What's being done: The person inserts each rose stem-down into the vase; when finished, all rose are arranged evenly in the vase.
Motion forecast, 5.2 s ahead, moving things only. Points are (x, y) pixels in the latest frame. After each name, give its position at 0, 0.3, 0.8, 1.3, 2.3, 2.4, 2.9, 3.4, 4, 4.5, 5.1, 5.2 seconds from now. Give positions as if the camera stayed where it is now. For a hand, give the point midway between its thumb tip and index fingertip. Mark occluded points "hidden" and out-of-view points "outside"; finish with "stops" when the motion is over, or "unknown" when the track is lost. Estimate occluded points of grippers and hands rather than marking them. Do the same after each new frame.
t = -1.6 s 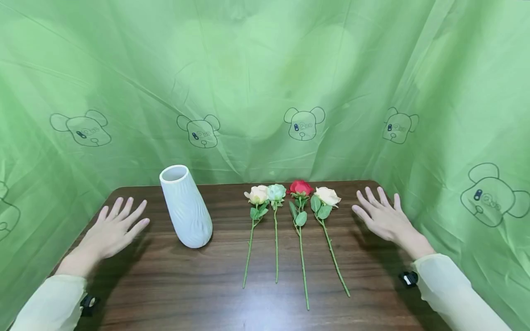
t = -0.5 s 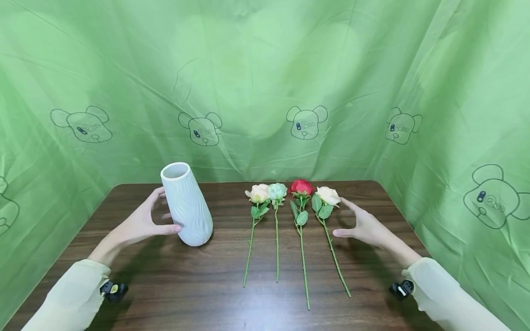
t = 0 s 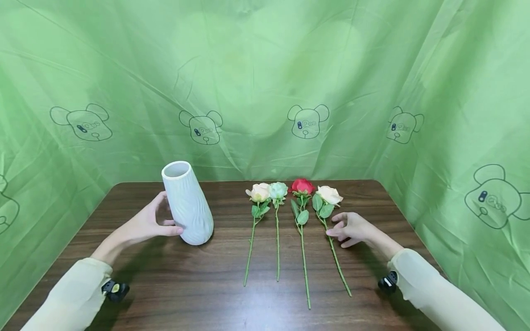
peach rose with long stem: (325, 224) (325, 224) (325, 224) (326, 225) (326, 227) (327, 227) (326, 228) (326, 221) (320, 208) (312, 193) (304, 187) (301, 185)
right hand: (329, 228) (326, 230) (325, 231) (325, 230) (326, 234) (326, 234) (326, 232) (324, 222) (318, 207) (311, 198) (301, 189) (299, 188)

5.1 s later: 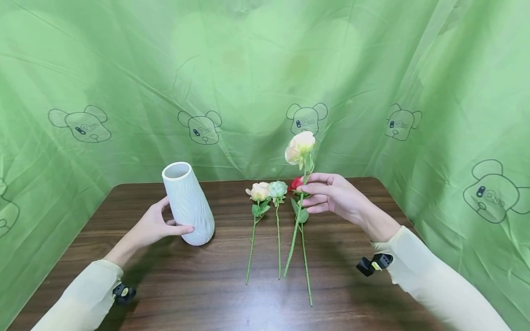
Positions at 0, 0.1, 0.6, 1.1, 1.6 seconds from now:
peach rose with long stem: (304, 186) (302, 183) (291, 169) (283, 157) (269, 135)
right hand: (302, 187) (300, 187) (290, 170) (281, 156) (266, 134)

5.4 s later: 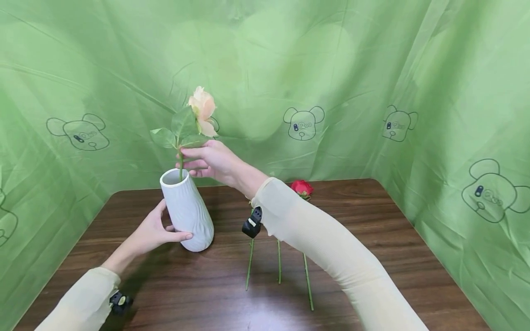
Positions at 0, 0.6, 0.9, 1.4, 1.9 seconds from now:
peach rose with long stem: (181, 145) (169, 154) (167, 158) (164, 163) (165, 164)
right hand: (175, 152) (167, 157) (167, 162) (170, 159) (177, 153)

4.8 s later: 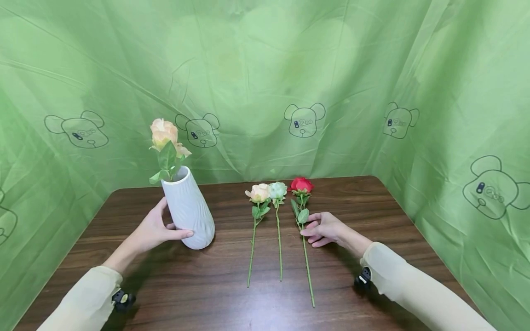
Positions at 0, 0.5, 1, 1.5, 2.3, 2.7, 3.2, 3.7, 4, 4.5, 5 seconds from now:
red rose with long stem: (302, 228) (303, 229) (304, 227) (304, 224) (304, 221) (306, 213) (312, 203) (315, 203) (317, 203) (316, 200) (312, 190)
right hand: (304, 228) (302, 228) (302, 229) (302, 228) (303, 217) (305, 209) (314, 196) (317, 196) (319, 196) (320, 191) (317, 185)

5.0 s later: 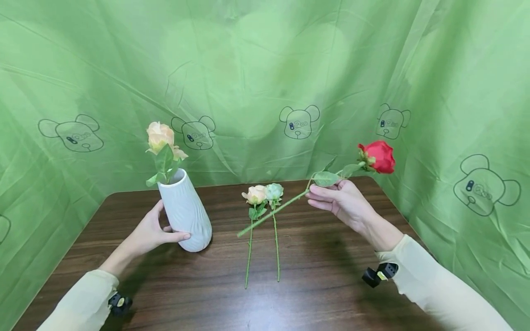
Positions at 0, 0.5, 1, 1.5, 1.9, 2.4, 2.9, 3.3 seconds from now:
red rose with long stem: (308, 190) (295, 174) (275, 151) (263, 144) (263, 144) (261, 145) (257, 147) (246, 142)
right hand: (313, 185) (301, 167) (280, 147) (263, 146) (263, 146) (261, 147) (260, 147) (243, 147)

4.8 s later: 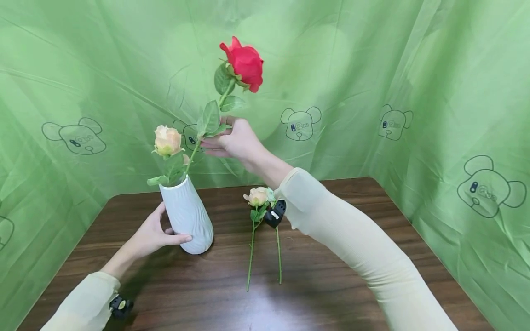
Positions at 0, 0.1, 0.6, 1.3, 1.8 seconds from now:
red rose with long stem: (201, 138) (196, 139) (191, 142) (183, 150) (178, 150)
right hand: (203, 133) (199, 134) (188, 133) (180, 146) (173, 152)

